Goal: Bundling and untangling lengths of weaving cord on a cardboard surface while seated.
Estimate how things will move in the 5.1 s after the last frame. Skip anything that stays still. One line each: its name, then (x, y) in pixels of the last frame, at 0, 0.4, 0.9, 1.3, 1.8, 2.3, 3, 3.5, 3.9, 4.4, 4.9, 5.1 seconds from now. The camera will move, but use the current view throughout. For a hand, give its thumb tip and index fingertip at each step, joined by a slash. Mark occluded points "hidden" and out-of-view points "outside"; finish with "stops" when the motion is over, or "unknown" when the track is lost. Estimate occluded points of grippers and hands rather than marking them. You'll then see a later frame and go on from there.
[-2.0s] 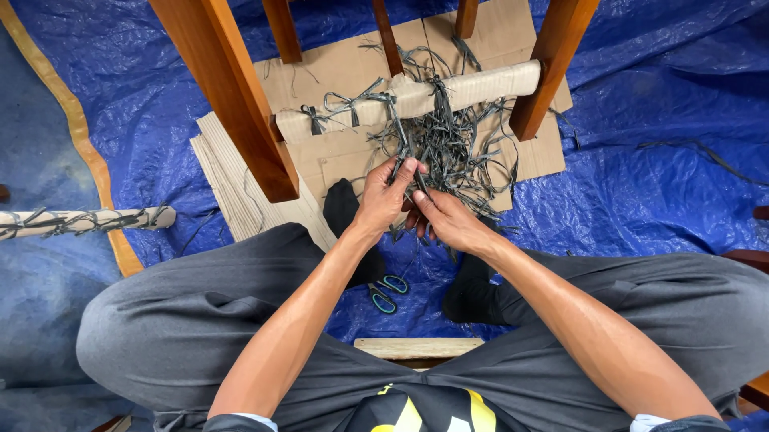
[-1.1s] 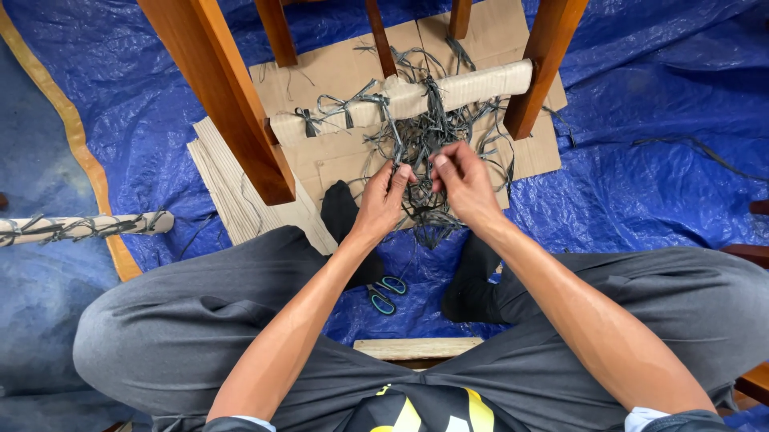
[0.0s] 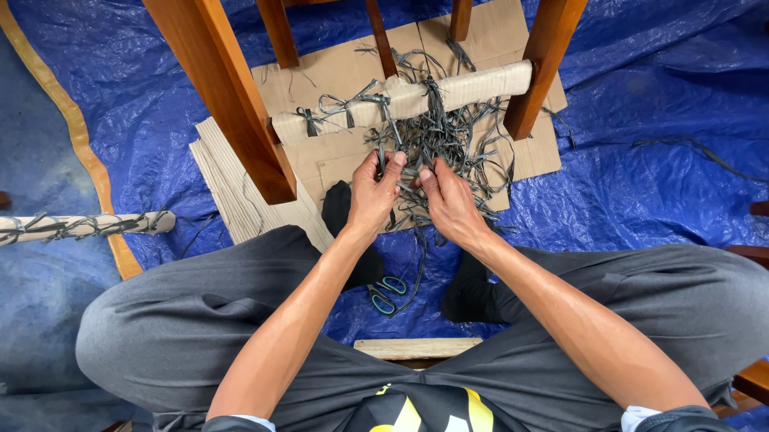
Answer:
bundle of grey cord strands: (430, 174) (444, 165) (450, 177) (453, 169) hidden hidden hidden hidden hidden hidden (439, 211) (442, 203)
tangled pile of grey cord: (442, 138) (442, 138) (442, 138) (442, 138) (442, 138) (442, 138) (427, 160) (429, 152) stops
small loop of grey cord: hidden hidden hidden hidden (478, 314) (478, 314) (478, 314) (478, 314) (462, 311) (422, 232) hidden hidden
left hand: (400, 155)/(400, 166) (390, 154)/(400, 163) (441, 201)/(436, 205) (434, 215)/(428, 207) (397, 243)/(400, 213) (400, 241)/(394, 223) (399, 249)/(398, 241) (429, 252)/(413, 228) (396, 229)/(383, 208) (411, 220)/(410, 214) (394, 216)/(399, 216) (380, 212)/(384, 210)
right hand: (423, 171)/(428, 178) (427, 166)/(430, 172) (459, 153)/(438, 161) (449, 153)/(454, 164) (485, 163)/(478, 170) (519, 127)/(527, 125) (459, 152)/(461, 152) (452, 229)/(449, 221) (463, 300)/(461, 294) (421, 228)/(423, 220) (423, 209)/(432, 210) (428, 199)/(435, 203)

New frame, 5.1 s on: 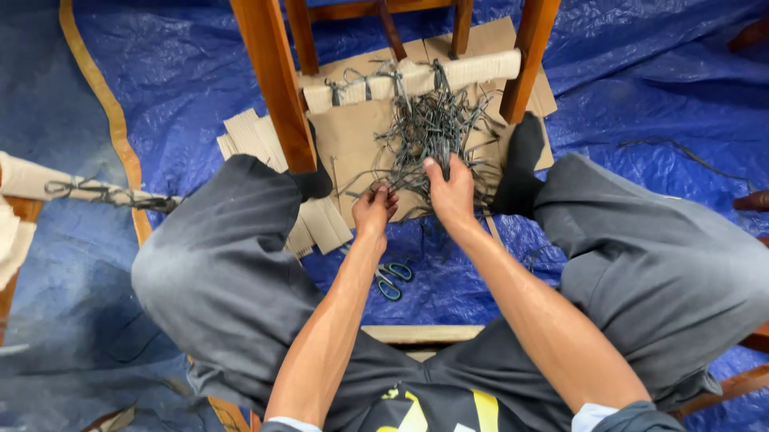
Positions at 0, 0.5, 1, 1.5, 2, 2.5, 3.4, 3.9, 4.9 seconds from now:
bundle of grey cord strands: (442, 166) (457, 160) (427, 142) (472, 133) (504, 129) (500, 155) (471, 145) (437, 161) (463, 150)
left hand: (383, 187)/(387, 186) (359, 161)/(368, 157) (409, 152)/(410, 154) (399, 172)/(399, 165) (394, 189)/(397, 184) (377, 179)/(368, 160) (388, 161)/(391, 151) (383, 156)/(381, 147) (370, 173)/(375, 171)
right hand: (429, 160)/(436, 166) (450, 155)/(447, 165) (422, 135)/(419, 143) (474, 123)/(466, 133) (498, 112)/(498, 119) (503, 147)/(488, 154) (468, 136)/(458, 154) (422, 168)/(419, 156) (458, 140)/(453, 159)

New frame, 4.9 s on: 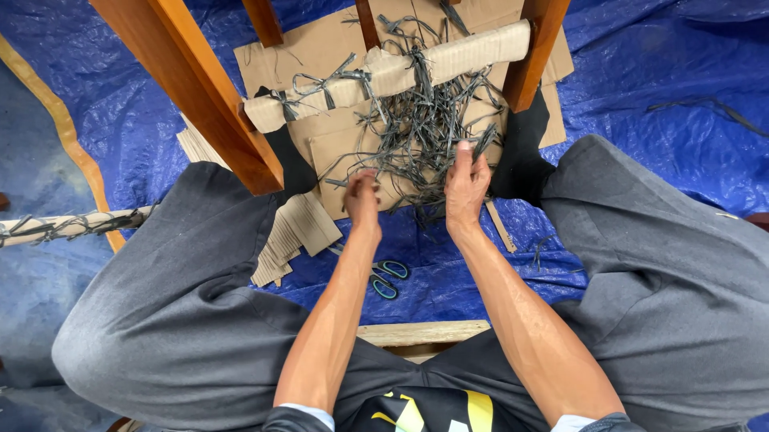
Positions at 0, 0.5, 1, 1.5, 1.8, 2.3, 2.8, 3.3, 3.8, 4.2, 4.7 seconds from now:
bundle of grey cord strands: (471, 154) (465, 153) (454, 153) (483, 136) (481, 134) (495, 133) (451, 166) (466, 155) (483, 140) (507, 125) (556, 110)
left hand: (368, 176)/(374, 172) (363, 149)/(366, 141) (422, 189)/(431, 191) (375, 193)/(377, 189) (398, 181)/(400, 170) (388, 151)/(396, 142) (380, 158)/(382, 156) (404, 211)/(412, 218) (380, 215)/(390, 219) (368, 205)/(370, 202) (341, 199)/(341, 192)
right hand: (464, 143)/(459, 163) (457, 152)/(446, 152) (456, 142)/(436, 148) (466, 135)/(466, 139) (475, 130)/(458, 140) (488, 131)/(472, 143) (454, 155)/(436, 161) (465, 141)/(448, 141) (480, 128)/(464, 135) (512, 112)/(493, 122) (570, 94)/(548, 106)

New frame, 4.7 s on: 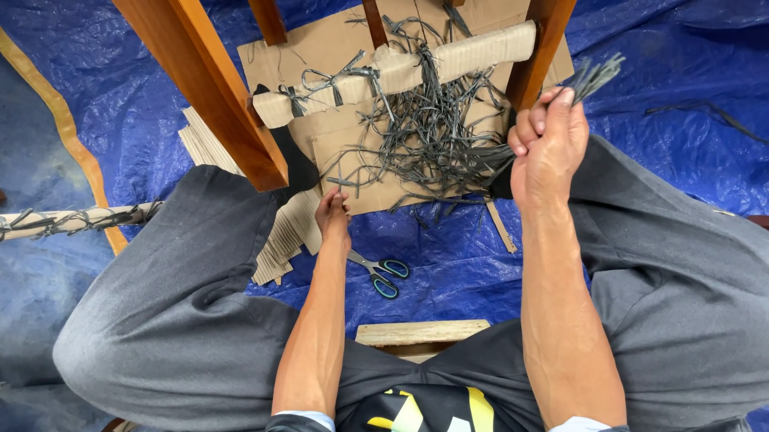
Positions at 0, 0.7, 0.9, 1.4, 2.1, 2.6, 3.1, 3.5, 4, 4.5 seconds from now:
bundle of grey cord strands: (555, 106) (466, 144) (480, 135) (529, 136) (508, 134) (455, 149) (478, 139) (496, 123) (468, 133) (459, 133)
left hand: (339, 194)/(339, 188) (415, 179)/(420, 183) (423, 188)/(426, 193) (399, 192)/(399, 185) (389, 161)/(387, 154) (410, 149)/(412, 137) (431, 179)/(433, 173) (359, 200)/(352, 186) (363, 187)/(349, 177) (378, 189)/(354, 174)
right hand: (569, 90)/(547, 102) (465, 131)/(449, 138) (475, 128)/(462, 137) (561, 130)/(525, 124) (496, 122)/(499, 129) (456, 133)/(437, 147) (471, 127)/(459, 145) (491, 120)/(479, 143) (461, 128)/(452, 152) (452, 133)/(443, 153)

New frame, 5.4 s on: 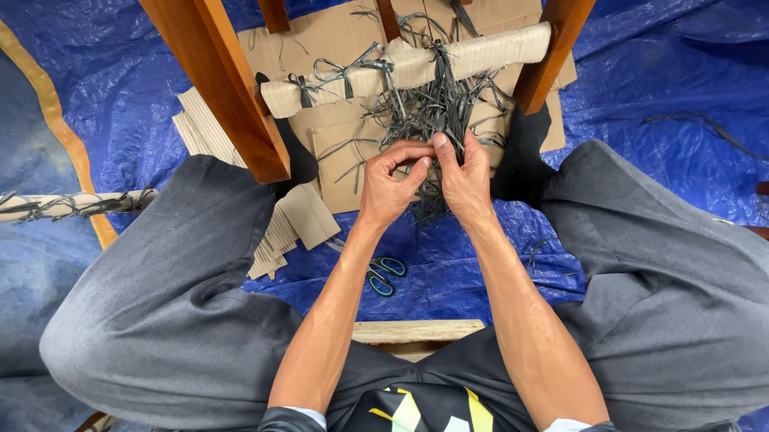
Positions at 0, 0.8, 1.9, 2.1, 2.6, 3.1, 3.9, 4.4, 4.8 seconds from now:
bundle of grey cord strands: (453, 134) (476, 134) (638, 121) (651, 121) (700, 120) (699, 118) (725, 124) (713, 130) (663, 118)
left hand: (427, 162)/(434, 151) (457, 169)/(453, 196) (412, 197)/(403, 179) (389, 184)/(382, 168) (460, 188)/(465, 182) (496, 166)/(496, 159) (378, 152)/(359, 134) (545, 272)/(541, 239) (458, 178)/(466, 174)
right hand: (437, 136)/(434, 136) (507, 98)/(480, 111) (635, 105)/(603, 129) (650, 103)/(613, 132) (701, 105)/(655, 135) (701, 104)/(656, 131) (719, 114)/(674, 138) (705, 117)/(661, 144) (648, 106)/(616, 128)

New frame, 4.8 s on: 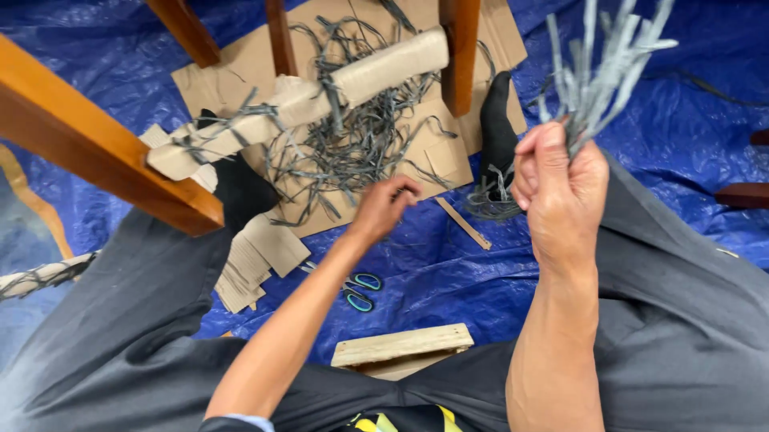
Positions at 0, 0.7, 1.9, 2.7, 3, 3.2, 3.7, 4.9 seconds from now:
bundle of grey cord strands: (574, 134) (396, 162) (422, 154) (443, 149) (443, 150) (435, 153) (411, 162) (396, 165)
left hand: (411, 195)/(419, 190) (354, 194)/(356, 184) (351, 167)/(343, 158) (338, 180)/(331, 170) (321, 173)/(310, 167) (312, 179)/(307, 172) (375, 172)/(371, 165) (334, 217)/(324, 203)
right hand: (555, 123)/(529, 149) (383, 170)/(379, 179) (403, 168)/(394, 179) (425, 156)/(420, 182) (428, 155)/(420, 178) (413, 159)/(415, 179) (385, 169)/(391, 170) (377, 174)/(374, 184)

